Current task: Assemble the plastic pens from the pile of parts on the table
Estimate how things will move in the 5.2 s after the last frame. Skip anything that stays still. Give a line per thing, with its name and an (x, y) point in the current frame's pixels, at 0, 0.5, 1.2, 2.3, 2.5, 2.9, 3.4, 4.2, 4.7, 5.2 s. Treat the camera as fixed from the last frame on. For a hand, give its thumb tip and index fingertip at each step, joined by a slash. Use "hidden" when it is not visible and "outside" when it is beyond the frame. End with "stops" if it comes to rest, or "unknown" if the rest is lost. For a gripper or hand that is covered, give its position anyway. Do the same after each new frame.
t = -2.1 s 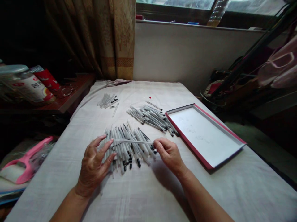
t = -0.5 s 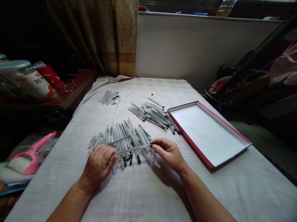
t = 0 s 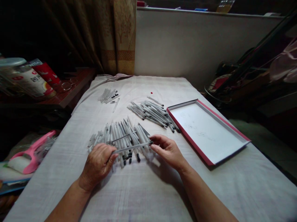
translucent pen barrel: (131, 147) (131, 148) (130, 144) (133, 148) (119, 137) (119, 138) (129, 152) (145, 132) hidden hidden
thin black ink refill: hidden hidden hidden hidden (155, 129) (144, 137) hidden hidden hidden hidden
left hand: (117, 154)/(116, 153) (117, 154)/(117, 153) (115, 153)/(115, 156) (119, 156)/(117, 156) (103, 148)/(102, 146) (106, 147)/(104, 146) (118, 156)/(118, 153) (100, 140)/(102, 138) (100, 141)/(101, 141) (97, 142)/(101, 139)
right hand: (149, 145)/(148, 142) (151, 143)/(149, 144) (157, 140)/(154, 140) (154, 141)/(154, 145) (171, 130)/(170, 131) (152, 144)/(148, 144) (144, 147)/(142, 151) (148, 140)/(144, 135) (165, 130)/(162, 126) (171, 126)/(170, 126)

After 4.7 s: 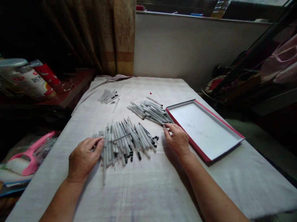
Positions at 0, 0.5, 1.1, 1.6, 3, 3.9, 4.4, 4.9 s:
translucent pen barrel: (155, 121) (161, 120) (136, 145) (138, 145) (137, 146) (138, 148) (135, 146) (136, 145)
small black pen tip: hidden hidden hidden hidden hidden (155, 143) (160, 137) (157, 142)
left hand: (102, 140)/(103, 140) (99, 141)/(103, 138) (124, 152)/(123, 146) (124, 153)/(123, 150) (123, 152)/(123, 151) (124, 154)/(125, 153) (119, 152)/(121, 152) (121, 153)/(122, 150)
right hand: (164, 129)/(162, 126) (170, 125)/(169, 125) (152, 136)/(153, 142) (153, 140)/(151, 138) (152, 141)/(153, 142) (154, 144)/(152, 142) (160, 137)/(159, 136) (158, 142)/(154, 141)

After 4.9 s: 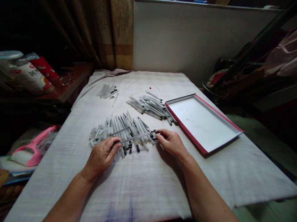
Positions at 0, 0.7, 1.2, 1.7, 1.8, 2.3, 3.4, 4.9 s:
translucent pen barrel: (134, 138) (132, 138) (119, 129) (133, 142) (133, 142) (145, 126) hidden hidden
translucent pen barrel: hidden hidden hidden hidden hidden hidden (153, 115) (133, 138)
thin black ink refill: hidden (153, 132) (141, 128) hidden hidden hidden hidden hidden
left hand: (120, 145)/(120, 142) (116, 144)/(117, 140) (106, 137)/(104, 134) (120, 146)/(121, 142) (122, 147)/(123, 144) (87, 129)/(90, 132) (101, 134)/(103, 127) (118, 144)/(118, 141)
right hand: (156, 135)/(153, 135) (158, 129)/(155, 132) (148, 136)/(144, 134) (145, 134)/(144, 148) (144, 135)/(145, 149) (156, 129)/(153, 128) (160, 119)/(159, 117) (151, 129)/(152, 141)

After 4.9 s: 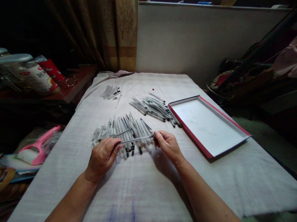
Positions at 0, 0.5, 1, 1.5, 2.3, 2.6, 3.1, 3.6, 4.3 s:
translucent pen barrel: (135, 139) (136, 141) (134, 140) (135, 140) (134, 141) (136, 142) (131, 136) (136, 140) (110, 125)
small black pen tip: hidden hidden (151, 138) (151, 138) (151, 139) (152, 140) (158, 132) hidden hidden
left hand: (121, 146)/(121, 142) (121, 146)/(122, 143) (120, 145)/(120, 143) (120, 145)/(120, 144) (120, 145)/(121, 144) (121, 146)/(122, 146) (118, 144)/(118, 143) (121, 147)/(122, 144) (99, 135)/(97, 133)
right hand: (154, 131)/(155, 144) (151, 133)/(154, 145) (152, 139)/(150, 138) (152, 138)/(150, 139) (151, 138)/(149, 141) (152, 140)/(150, 139) (160, 132)/(158, 133) (157, 134)/(155, 139) (165, 127)/(161, 131)

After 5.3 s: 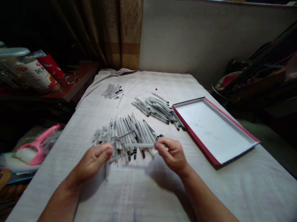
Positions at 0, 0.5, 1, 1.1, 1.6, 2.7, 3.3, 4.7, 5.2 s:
translucent pen barrel: (141, 146) (137, 132) hidden hidden hidden hidden hidden hidden hidden
translucent pen barrel: hidden hidden (159, 116) (160, 116) (161, 122) (146, 144) (146, 144) (143, 143) (143, 142)
left hand: (107, 146)/(104, 159) (91, 133)/(93, 131) (92, 133)/(93, 130) (92, 133)/(93, 130) (108, 140)/(110, 131) (136, 149)/(135, 148) (135, 149)/(134, 147) (132, 149)/(131, 146) (130, 147)/(129, 148)
right hand: (159, 141)/(160, 150) (138, 137)/(138, 135) (164, 121)/(165, 120) (167, 121)/(168, 120) (169, 129)/(166, 131) (162, 141)/(158, 141) (160, 141)/(157, 138) (158, 141)/(155, 139) (163, 138)/(161, 138)

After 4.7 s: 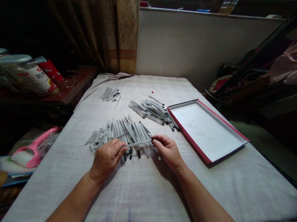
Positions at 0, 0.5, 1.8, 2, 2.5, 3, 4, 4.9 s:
translucent pen barrel: (138, 143) (138, 142) (122, 132) (130, 136) (140, 148) (158, 130) hidden hidden
thin black ink refill: hidden hidden (153, 125) (148, 131) hidden hidden hidden hidden
left hand: (128, 149)/(126, 146) (125, 147)/(124, 149) (111, 138)/(109, 137) (119, 144)/(117, 140) (129, 153)/(129, 149) (101, 138)/(98, 148) (105, 134)/(105, 127) (106, 135)/(107, 128)
right hand: (152, 141)/(150, 139) (158, 139)/(156, 138) (166, 132)/(165, 132) (158, 140)/(155, 140) (151, 144)/(151, 154) (164, 134)/(163, 138) (161, 126)/(161, 125) (166, 127)/(166, 128)

